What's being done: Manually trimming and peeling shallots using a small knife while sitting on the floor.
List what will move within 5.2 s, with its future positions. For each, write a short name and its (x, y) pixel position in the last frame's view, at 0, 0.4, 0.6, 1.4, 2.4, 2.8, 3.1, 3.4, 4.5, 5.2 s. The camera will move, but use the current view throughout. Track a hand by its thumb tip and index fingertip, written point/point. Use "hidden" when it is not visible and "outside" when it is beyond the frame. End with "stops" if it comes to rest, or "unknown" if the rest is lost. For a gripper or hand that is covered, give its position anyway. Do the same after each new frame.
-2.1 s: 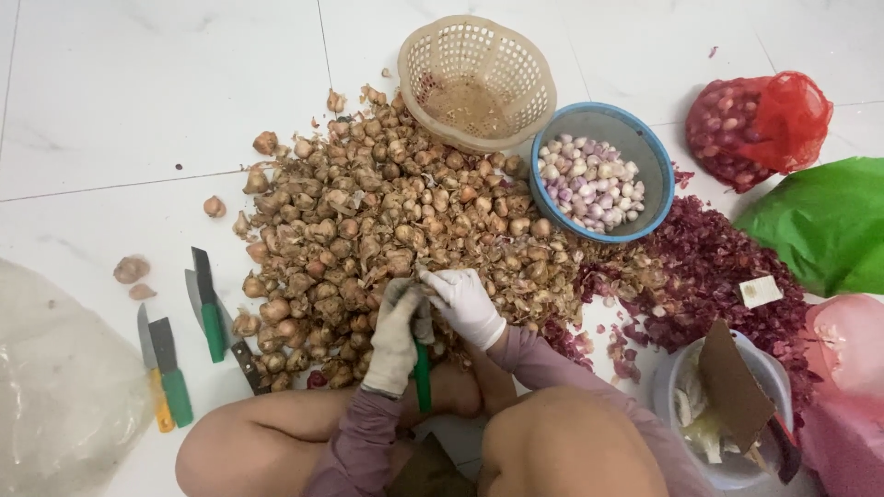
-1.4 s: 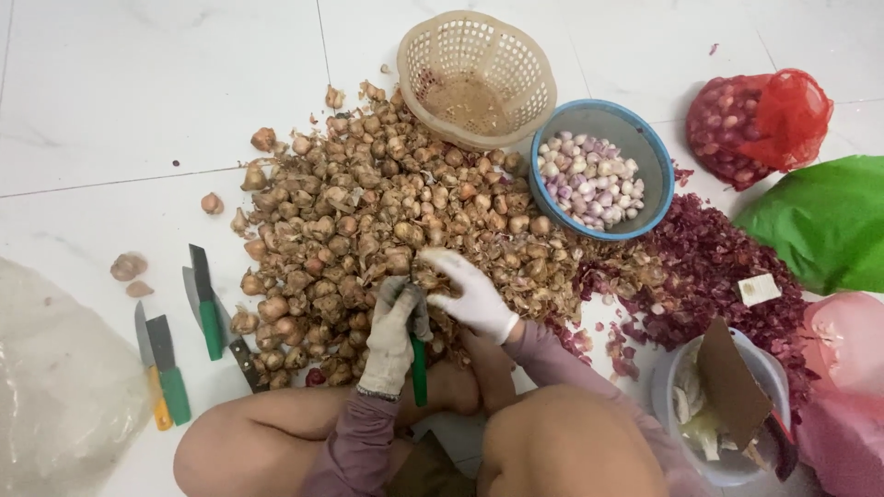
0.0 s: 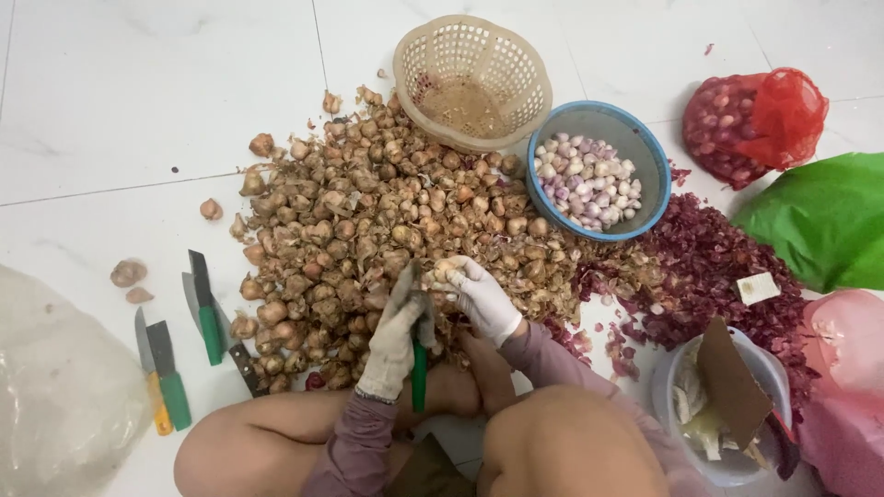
left hand: (421, 297)/(410, 261) (440, 308)/(432, 267) (434, 304)/(429, 274) (420, 301)/(421, 279) (433, 315)/(424, 269) (445, 316)/(439, 276) (419, 299)/(416, 271) (437, 316)/(435, 278) (436, 312)/(432, 278) (434, 307)/(424, 270)
right hand: (449, 269)/(447, 260) (439, 281)/(443, 274) (434, 287)/(439, 280) (442, 277)/(431, 269) (448, 276)/(439, 267) (447, 279)/(446, 270) (443, 281)/(438, 270) (449, 278)/(443, 265) (447, 278)/(441, 266) (444, 281)/(434, 270)

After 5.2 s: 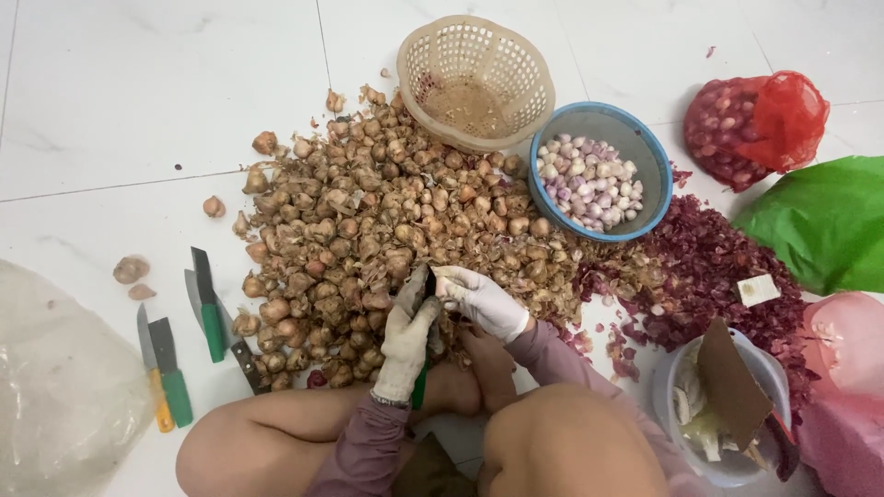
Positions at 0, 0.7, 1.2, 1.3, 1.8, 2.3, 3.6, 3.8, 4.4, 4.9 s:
left hand: (434, 308)/(424, 270) (435, 311)/(431, 275) (437, 314)/(436, 279) (435, 312)/(433, 276) (436, 295)/(421, 265) (443, 316)/(434, 281) (447, 320)/(444, 281) (416, 303)/(410, 268) (408, 300)/(400, 271) (402, 296)/(403, 285)
right hand: (444, 282)/(435, 270) (455, 280)/(448, 272) (447, 278)/(443, 271) (446, 279)/(436, 265) (441, 283)/(435, 267) (449, 277)/(447, 269) (453, 279)/(443, 273) (456, 273)/(444, 265) (459, 253)/(451, 241) (437, 279)/(435, 260)

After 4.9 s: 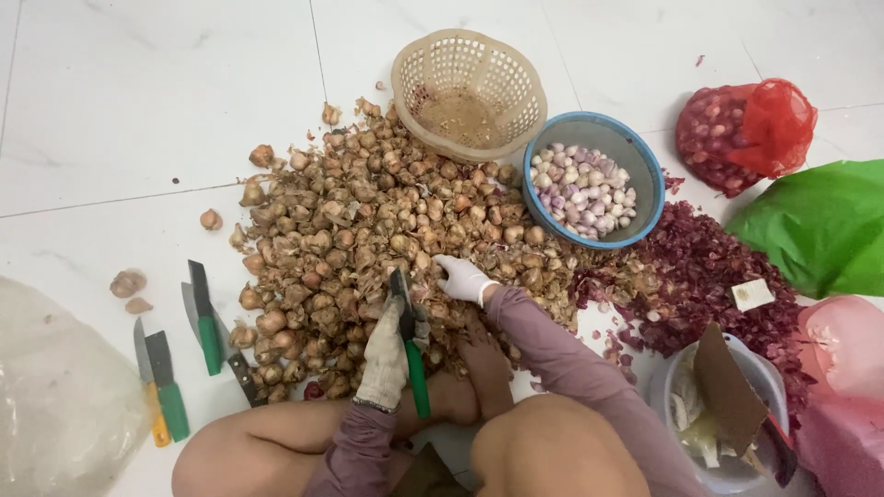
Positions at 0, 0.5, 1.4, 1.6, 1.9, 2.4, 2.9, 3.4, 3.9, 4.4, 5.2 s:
small green-handled knife: (410, 340) (412, 339) (417, 345) (416, 347) (419, 347) (425, 351) (418, 351) (426, 354) (416, 341) stops
shallot: hidden (452, 253) (433, 277) (438, 280) (439, 282) (441, 284) (438, 292) (437, 294) (445, 281) (453, 281) (440, 285)
left hand: (402, 301)/(403, 290) (396, 296)/(405, 283) (409, 304)/(404, 270) (415, 312)/(405, 268) (421, 311)/(410, 270) (424, 310)/(411, 274) (419, 303)/(415, 281) (417, 300)/(420, 288) (406, 298)/(384, 271) (444, 313)/(426, 273) (426, 305)/(426, 290)
right hand: (437, 284)/(435, 265) (444, 273)/(446, 241) (439, 275)/(426, 255) (439, 273)/(435, 263) (435, 282)/(435, 275) (431, 293)/(437, 282) (424, 303)/(427, 289) (432, 306)/(427, 296) (453, 273)/(440, 263) (444, 284)/(443, 273) (444, 275)/(436, 270)

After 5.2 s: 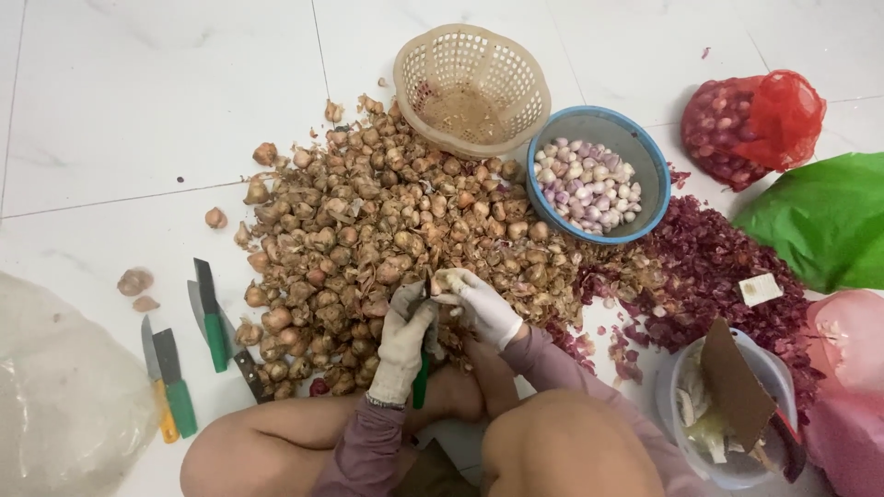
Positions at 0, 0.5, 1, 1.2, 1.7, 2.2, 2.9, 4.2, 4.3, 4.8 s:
small green-handled knife: (423, 340) (415, 336) (421, 336) (417, 345) (431, 338) (426, 350) (423, 344) (418, 347) (414, 344) (397, 333)
left hand: (426, 303)/(427, 288) (414, 297)/(404, 267) (436, 307)/(425, 275) (413, 301)/(404, 276) (452, 314)/(433, 273) (421, 304)/(425, 287) (423, 304)/(415, 280) (425, 297)/(417, 275) (412, 294)/(405, 276) (380, 291)/(366, 269)
right hand: (444, 272)/(436, 268) (448, 291)/(443, 275) (452, 280)/(445, 280) (452, 276)/(441, 270) (452, 278)/(449, 275) (452, 283)/(448, 274) (445, 287)/(440, 275) (436, 305)/(441, 259) (435, 296)/(438, 259) (468, 263)/(456, 241)

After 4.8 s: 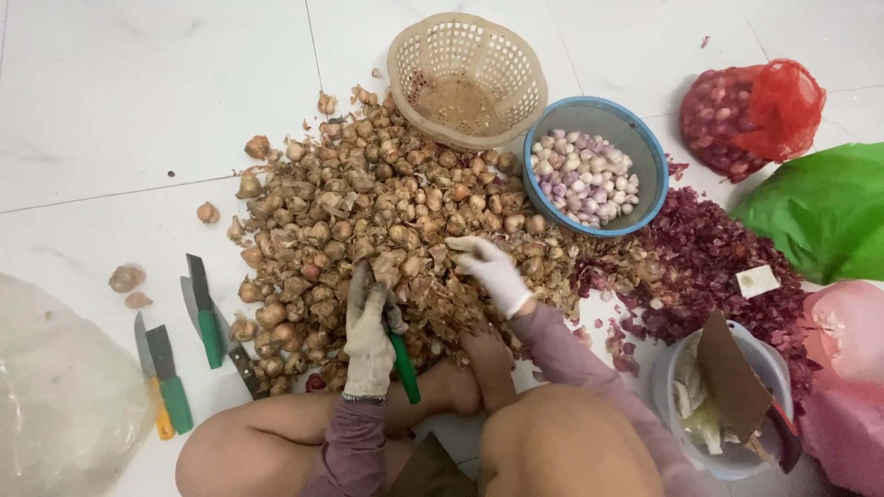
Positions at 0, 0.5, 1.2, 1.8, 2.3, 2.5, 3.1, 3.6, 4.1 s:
small green-handled knife: (394, 331) (400, 338) (416, 338) (418, 335) (416, 337) (406, 336) (420, 332) (409, 339) (421, 341)
shallot: hidden (418, 261) (433, 272) (432, 273) (437, 282) (430, 285) (446, 280) (433, 274) (438, 283)
left hand: (375, 289)/(361, 268) (399, 296)/(385, 260) (424, 309)/(412, 267) (422, 300)/(415, 274) (421, 304)/(417, 281) (404, 293)/(388, 265) (430, 312)/(425, 278) (419, 303)/(404, 265) (423, 301)/(414, 273)
right hand: (464, 260)/(451, 238) (417, 268)/(413, 250) (427, 281)/(426, 261) (422, 285)/(423, 267) (433, 274)/(422, 261) (438, 275)/(424, 261) (440, 269)/(431, 264) (447, 268)/(429, 256) (441, 277)/(432, 270)

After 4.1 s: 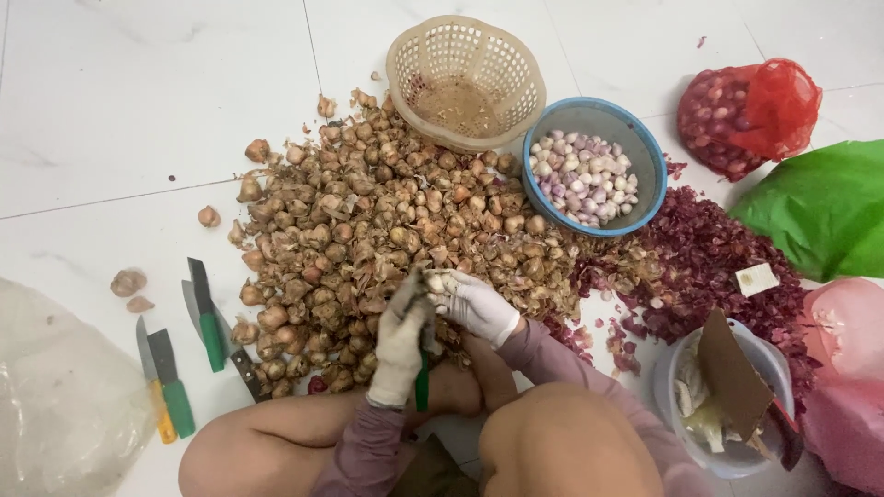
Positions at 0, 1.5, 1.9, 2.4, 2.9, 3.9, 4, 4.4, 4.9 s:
small green-handled knife: (421, 341) (415, 345) (418, 333) (420, 344) (404, 346) (421, 344) (424, 345) (417, 352) (414, 352)
left hand: (423, 301)/(414, 273) (405, 296)/(408, 291) (434, 317)/(429, 278) (422, 308)/(419, 276) (387, 296)/(399, 275) (437, 322)/(428, 273) (437, 318)/(428, 272) (416, 308)/(417, 273) (413, 307)/(412, 273)
right hand: (441, 277)/(432, 269) (431, 297)/(420, 274) (442, 286)/(438, 274) (443, 278)/(436, 270) (457, 273)/(436, 264) (441, 281)/(433, 265) (440, 285)/(434, 265) (446, 279)/(434, 264) (452, 276)/(439, 261)

